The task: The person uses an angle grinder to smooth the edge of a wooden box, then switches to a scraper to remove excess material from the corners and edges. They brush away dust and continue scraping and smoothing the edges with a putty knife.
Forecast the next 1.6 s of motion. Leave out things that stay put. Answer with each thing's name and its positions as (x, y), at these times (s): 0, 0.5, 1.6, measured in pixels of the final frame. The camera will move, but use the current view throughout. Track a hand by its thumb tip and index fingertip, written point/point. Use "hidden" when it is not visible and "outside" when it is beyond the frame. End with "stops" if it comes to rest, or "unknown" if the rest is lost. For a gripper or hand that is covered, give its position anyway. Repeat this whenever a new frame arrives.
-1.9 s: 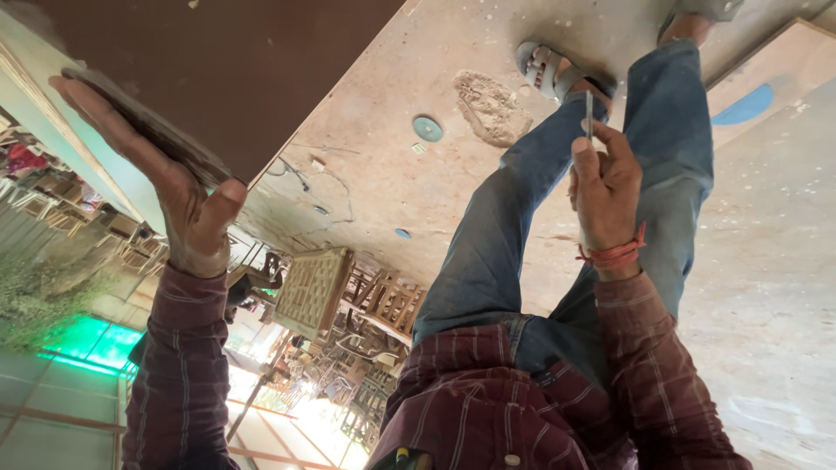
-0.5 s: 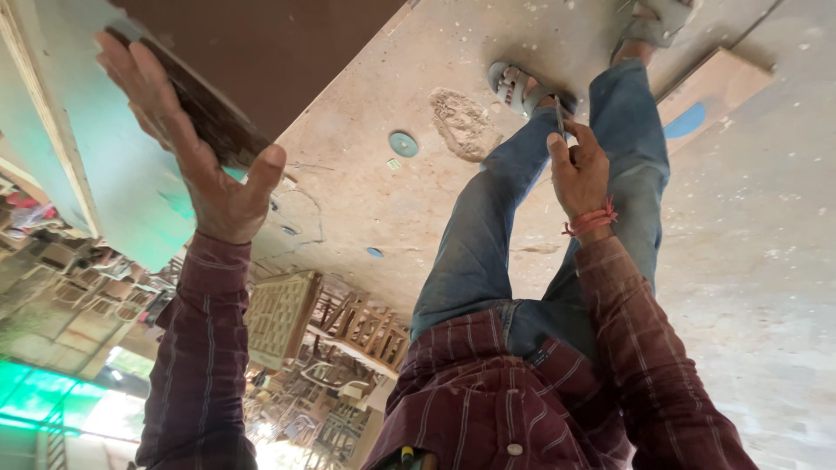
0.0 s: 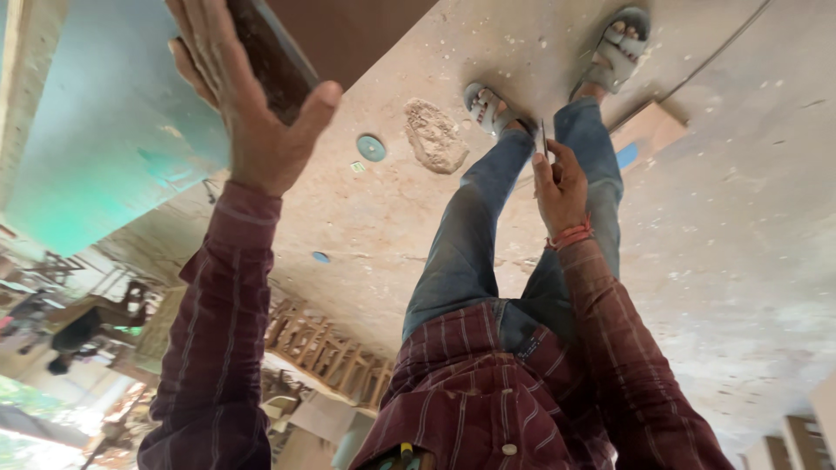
chisel with cream ribbed handle: (547, 157) (558, 154) (454, 136)
left hand: (324, 97)/(208, 10) (336, 42)/outside (487, 164)/(472, 56)
right hand: (538, 156)/(542, 145) (557, 157)/(554, 138) (481, 189)/(482, 142)

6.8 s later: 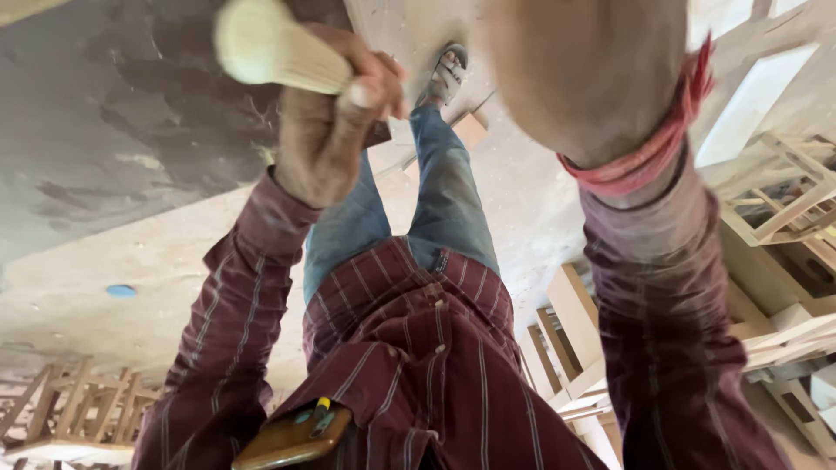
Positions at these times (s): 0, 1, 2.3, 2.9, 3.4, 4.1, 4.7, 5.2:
chisel with cream ribbed handle: (320, 70) (260, 115) hidden hidden hidden hidden hidden (223, 70)
left hand: (363, 96)/(379, 76) (302, 126)/(306, 94) (404, 114)/(408, 88) (379, 107)/(383, 79) (390, 116)/(400, 97) (395, 123)/(401, 97) (378, 106)/(383, 71) (269, 82)/(283, 54)
right hand: (528, 6)/outside (386, 147)/(389, 123) (351, 51)/(346, 28) (408, 70)/(401, 36) (341, 70)/(329, 8) unknown

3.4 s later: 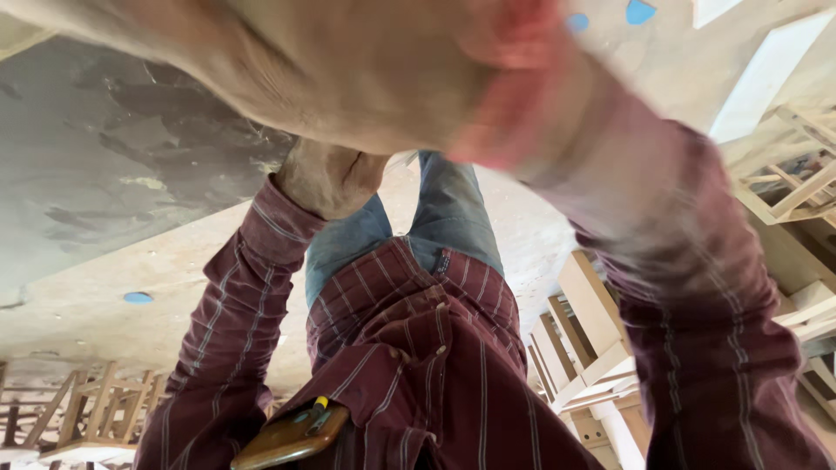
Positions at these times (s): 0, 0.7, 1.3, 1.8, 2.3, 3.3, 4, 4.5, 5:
chisel with cream ribbed handle: hidden hidden hidden (213, 92) (141, 165) (176, 145) (162, 139) (150, 139) (143, 117)
left hand: (384, 123)/(393, 102) (391, 128)/(396, 101) (373, 111)/(376, 76) (259, 101)/(271, 71) (155, 160)/(165, 139) (187, 137)/(201, 130) (170, 128)/(183, 124) (155, 121)/(169, 120) (156, 105)/(167, 96)

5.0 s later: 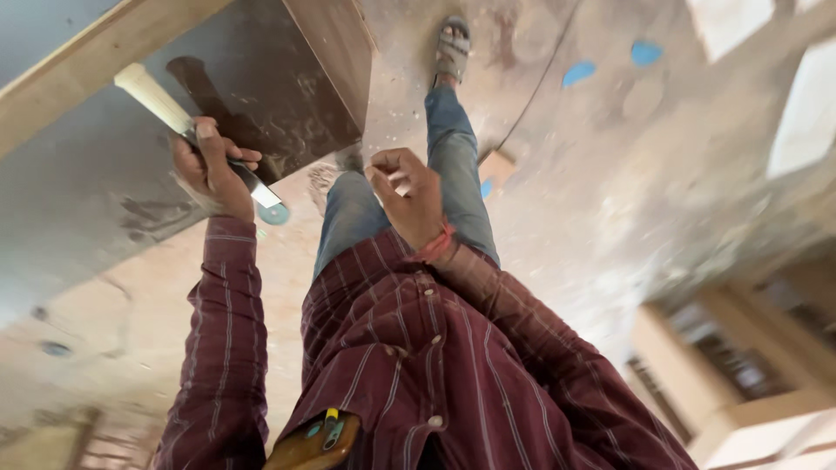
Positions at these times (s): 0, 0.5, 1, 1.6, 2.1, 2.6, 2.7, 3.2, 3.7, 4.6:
chisel with cream ribbed handle: (193, 134) (382, 258) (420, 222) (400, 206) (402, 204) (402, 203) (403, 203) (402, 204) (401, 199) (427, 249)
left hand: (201, 123)/(213, 122) (383, 271)/(379, 247) (281, 116)/(282, 87) (261, 119)/(282, 122) (274, 126)/(290, 114) (283, 133)/(315, 135) (274, 130)/(311, 131) (266, 122)/(306, 118) (279, 125)/(319, 118) (376, 112)/(354, 108)
right hand: (370, 171)/(374, 162) (383, 266)/(387, 247) (412, 220)/(408, 228) (388, 204)/(386, 209) (392, 200)/(387, 205) (393, 198)/(387, 204) (394, 197)/(387, 204) (393, 197)/(388, 203) (393, 195)/(388, 199) (416, 248)/(416, 254)

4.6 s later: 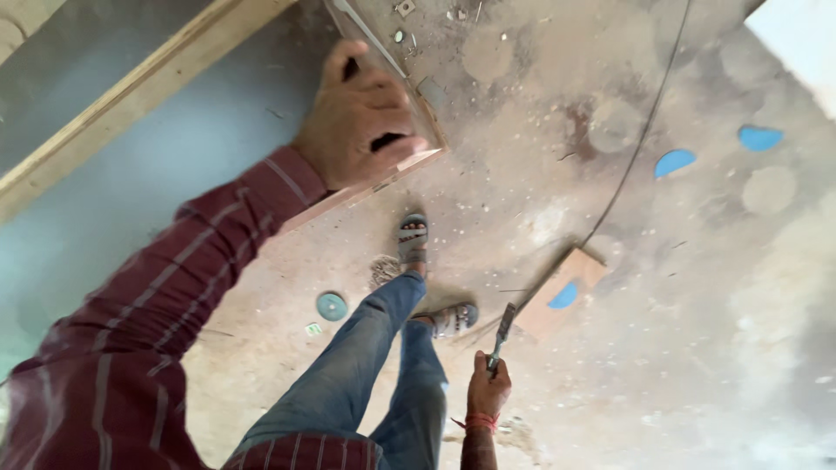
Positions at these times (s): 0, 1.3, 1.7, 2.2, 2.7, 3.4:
chisel with cream ribbed handle: (495, 355) (415, 58) (401, 9) (400, 11) (397, 10) (443, 71)
left hand: (425, 142)/(402, 142) (275, 80)/(267, 75) (267, 91)/(265, 90) (262, 95)/(263, 101) (257, 93)/(257, 101) (257, 88)/(257, 92)
right hand: (480, 353)/(480, 361) (381, 92)/(402, 92) (366, 45)/(384, 39) (366, 44)/(383, 41) (360, 45)/(375, 35) (434, 83)/(437, 85)

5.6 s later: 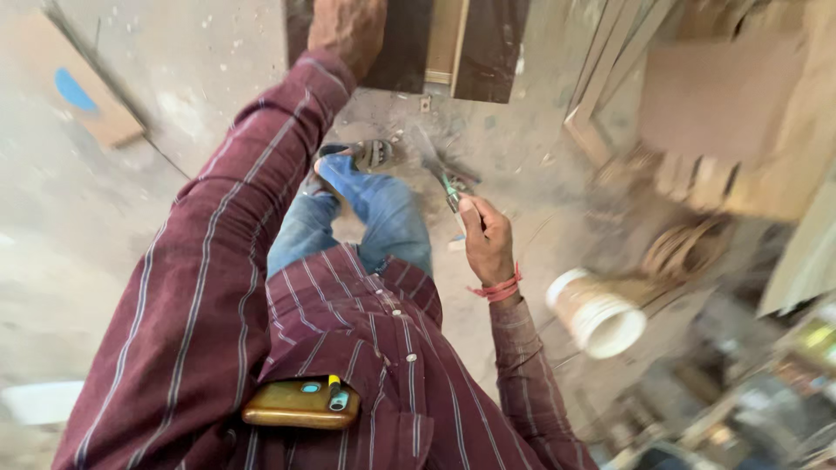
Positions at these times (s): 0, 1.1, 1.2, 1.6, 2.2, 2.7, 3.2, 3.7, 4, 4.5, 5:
chisel with cream ribbed handle: (451, 191) (486, 94) (484, 82) (482, 68) (475, 70) (474, 58) (466, 60) (473, 57) (486, 44) (452, 85) (476, 82)
left hand: (376, 7)/outside (475, 76)/(440, 82) (473, 66)/(441, 72) (466, 58)/(440, 60) (452, 65)/(445, 61) (461, 47)/(438, 52) (454, 52)/(444, 50) (453, 43)/(455, 51) (452, 50)/(453, 55) (442, 69)/(418, 74) (464, 74)/(437, 73)
right hand: (459, 204)/(455, 197) (513, 113)/(496, 97) (511, 102)/(494, 88) (509, 84)/(486, 73) (498, 75)/(479, 69) (496, 76)/(486, 67) (496, 71)/(487, 66) (482, 63)/(486, 54) (624, 153)/(557, 122) (484, 98)/(464, 80) (509, 99)/(476, 86)

